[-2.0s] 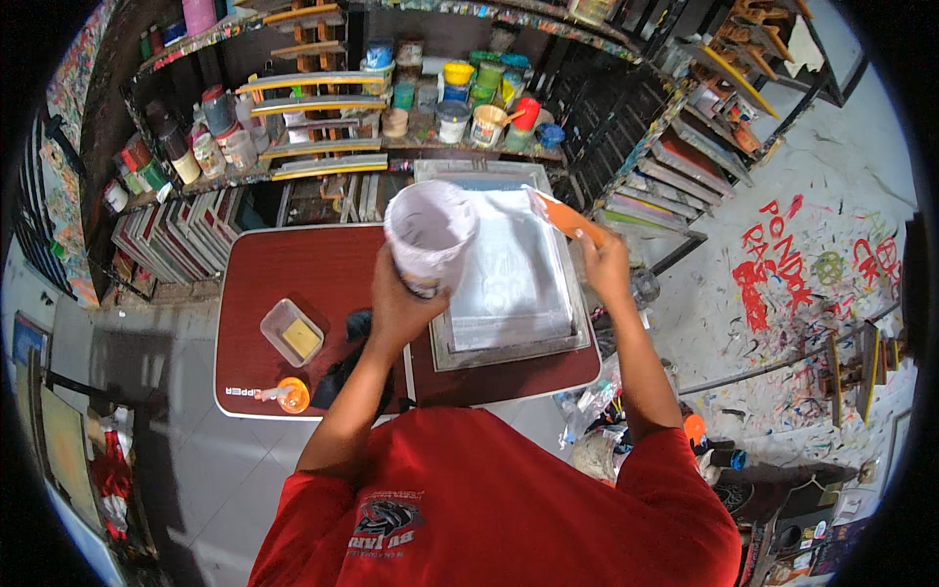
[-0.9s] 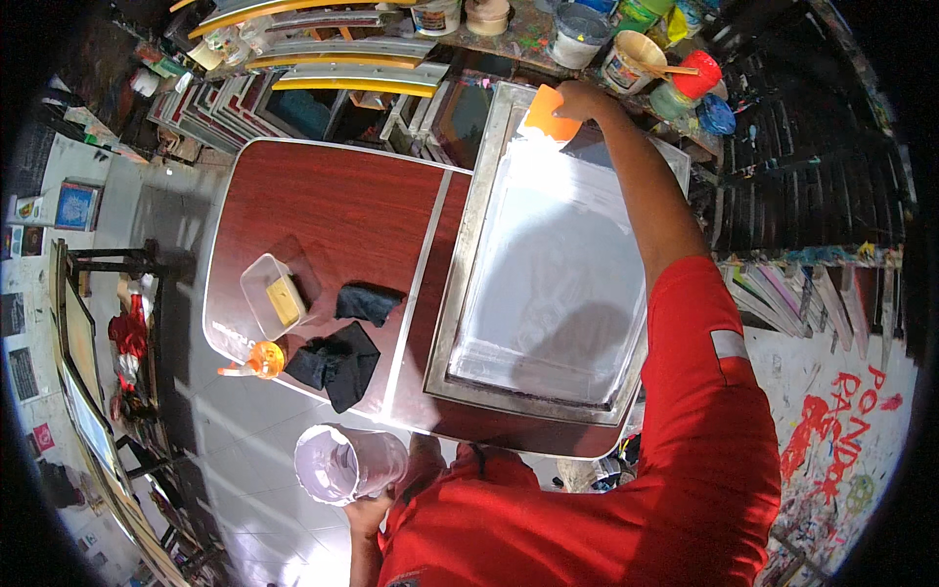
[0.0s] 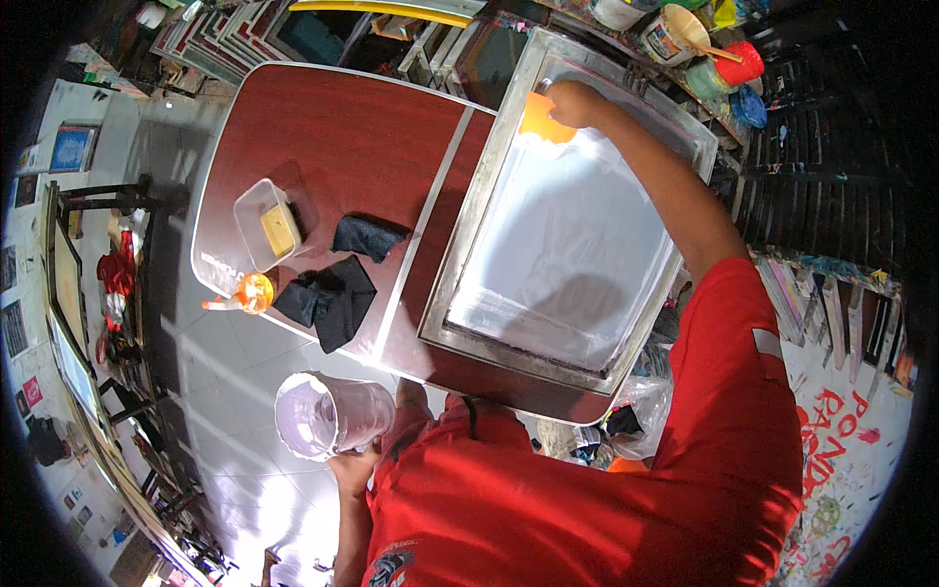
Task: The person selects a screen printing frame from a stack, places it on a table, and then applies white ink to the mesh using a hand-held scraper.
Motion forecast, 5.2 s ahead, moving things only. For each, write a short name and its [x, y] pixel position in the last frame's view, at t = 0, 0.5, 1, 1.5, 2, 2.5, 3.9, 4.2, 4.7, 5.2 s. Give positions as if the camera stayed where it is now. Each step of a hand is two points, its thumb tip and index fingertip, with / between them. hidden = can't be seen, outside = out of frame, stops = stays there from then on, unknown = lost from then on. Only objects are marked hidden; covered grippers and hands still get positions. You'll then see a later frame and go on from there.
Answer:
white plastic ink tub: [333, 415] [329, 422] [329, 428] [318, 430] [387, 406] [391, 494] [377, 518] [298, 460] [273, 447] [286, 452]
orange scraper: [546, 120] [517, 191] [481, 271] [489, 292] [523, 424] [476, 583] [410, 573] [556, 397] [637, 357] [616, 353]
left hand: [377, 434]/[344, 413] [376, 443]/[342, 421] [375, 452]/[338, 428] [356, 461]/[321, 430] [396, 438]/[355, 399] [411, 507]/[347, 477] [376, 502]/[308, 513] [349, 482]/[287, 460] [312, 461]/[264, 451] [331, 463]/[276, 450]
right hand: [553, 116]/[554, 106] [531, 177]/[521, 168] [496, 260]/[495, 254] [499, 295]/[504, 278] [542, 448]/[559, 417] outside outside [585, 426]/[597, 403] [643, 362]/[650, 356] [621, 360]/[629, 357]

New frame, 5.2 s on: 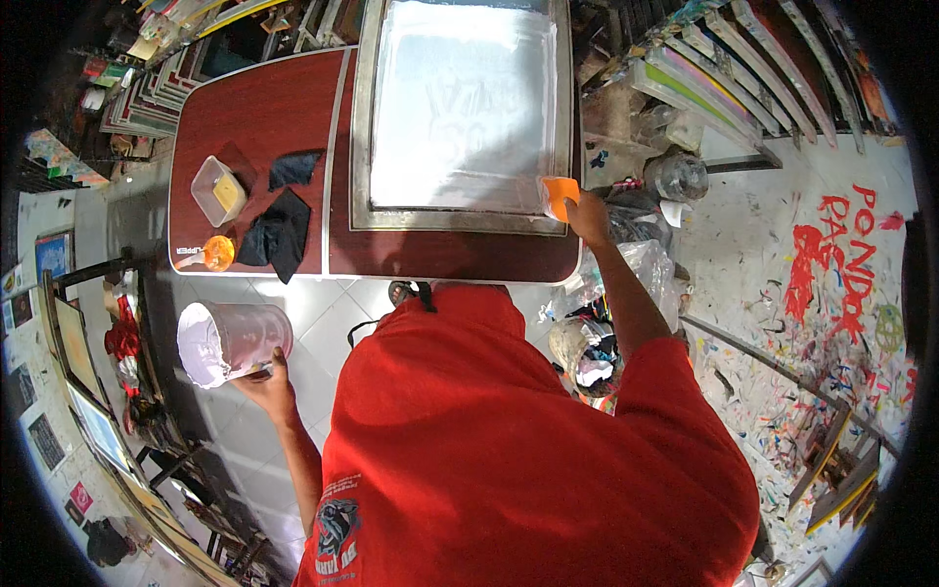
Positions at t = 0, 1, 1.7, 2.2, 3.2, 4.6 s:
white plastic ink tub: [233, 343] [242, 360] [248, 390] [261, 429] [264, 430] [256, 289]
orange scraper: [559, 197] [531, 185] [474, 172] [411, 156] [386, 171] [315, 232]
left hand: [276, 348]/[227, 347] [285, 361]/[236, 365] [285, 387]/[244, 394] [294, 420]/[256, 435] [299, 424]/[263, 437] [290, 332]/[238, 299]
right hand: [565, 200]/[575, 197] [538, 188]/[545, 187] [481, 174]/[485, 173] [414, 155]/[423, 154] [390, 173]/[392, 170] [353, 235]/[333, 218]

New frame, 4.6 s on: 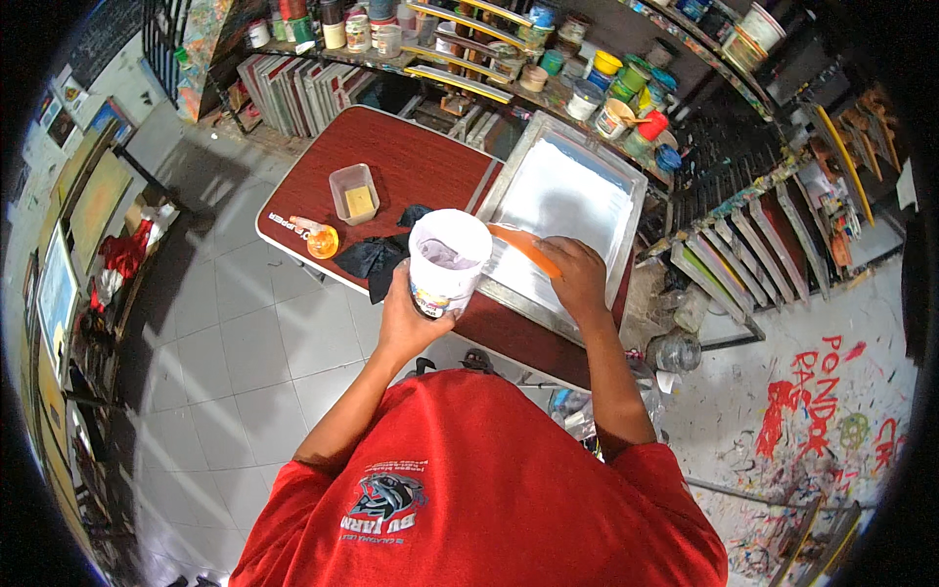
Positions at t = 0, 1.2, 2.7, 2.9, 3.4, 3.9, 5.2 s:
white plastic ink tub: [446, 261] [418, 236] [411, 219] [409, 222] [424, 215] [414, 216] [415, 224]
orange scraper: [524, 248] [575, 330] [604, 255] [606, 250] [577, 319] [588, 296] [613, 269]
left hand: [450, 310]/[418, 261] [427, 275]/[406, 235] [421, 253]/[396, 213] [417, 254]/[394, 215] [429, 247]/[410, 210] [418, 251]/[401, 209] [423, 261]/[403, 222]
right hand: [551, 261]/[544, 244] [576, 331]/[577, 332] [607, 251]/[608, 253] [607, 252]/[609, 253] [578, 322]/[576, 324] [590, 301]/[591, 303] [614, 275]/[615, 275]

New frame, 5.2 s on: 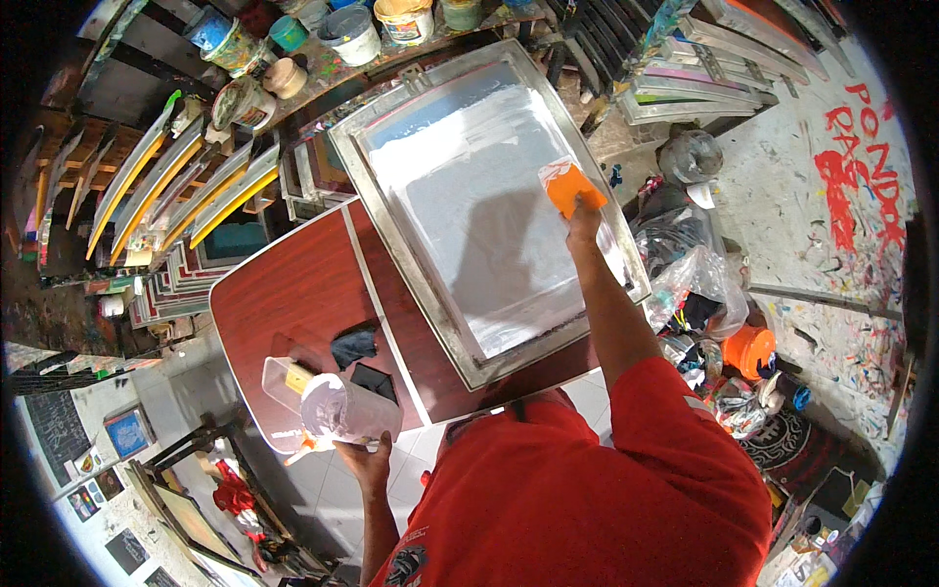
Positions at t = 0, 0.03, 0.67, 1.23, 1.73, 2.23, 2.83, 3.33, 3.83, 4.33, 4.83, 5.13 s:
orange scraper: [571, 188] [570, 188] [558, 190] [568, 183] [570, 169] [574, 164] [570, 150] [550, 141] [551, 132] [545, 121] [543, 117] [535, 121]
metal screen printing frame with white-inked mesh: [487, 211] [486, 211] [486, 210] [489, 211] [496, 210] [502, 207] stops
right hand: [578, 196]/[578, 191] [577, 194]/[578, 189] [569, 200]/[569, 194] [576, 189]/[577, 186] [578, 178]/[576, 175] [581, 171]/[580, 168] [578, 156]/[575, 156] [559, 145]/[559, 144] [556, 133]/[558, 132] [551, 121]/[552, 122] [549, 118]/[551, 117] [543, 123]/[545, 121]

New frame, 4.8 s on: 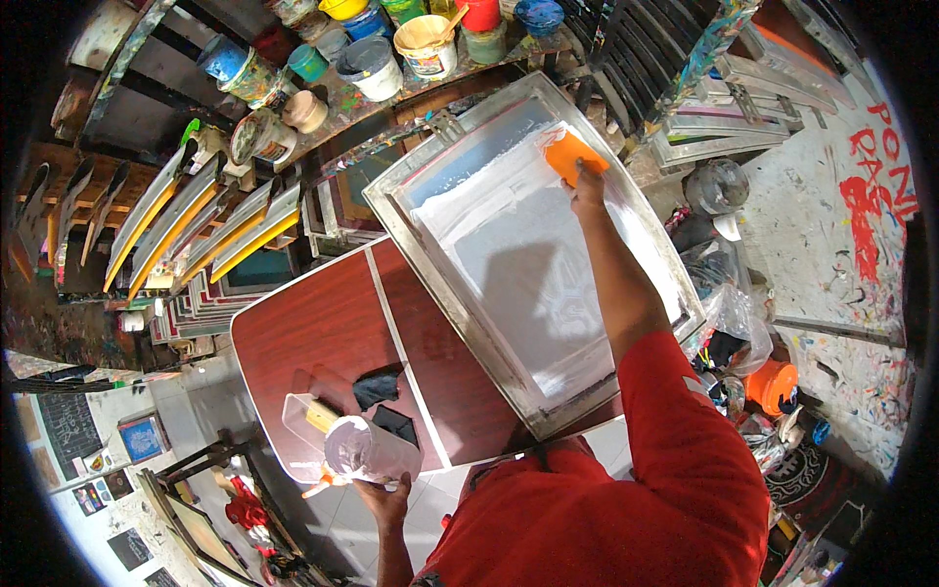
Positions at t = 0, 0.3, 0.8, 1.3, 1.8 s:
left hand: [408, 478]/[359, 457] [410, 478]/[361, 458] [411, 480]/[360, 459] [418, 479]/[371, 463] [426, 482]/[378, 466]
right hand: [578, 158]/[580, 157] [572, 164]/[574, 162] [582, 163]/[584, 164] [584, 165]/[586, 162] [596, 145]/[600, 143]

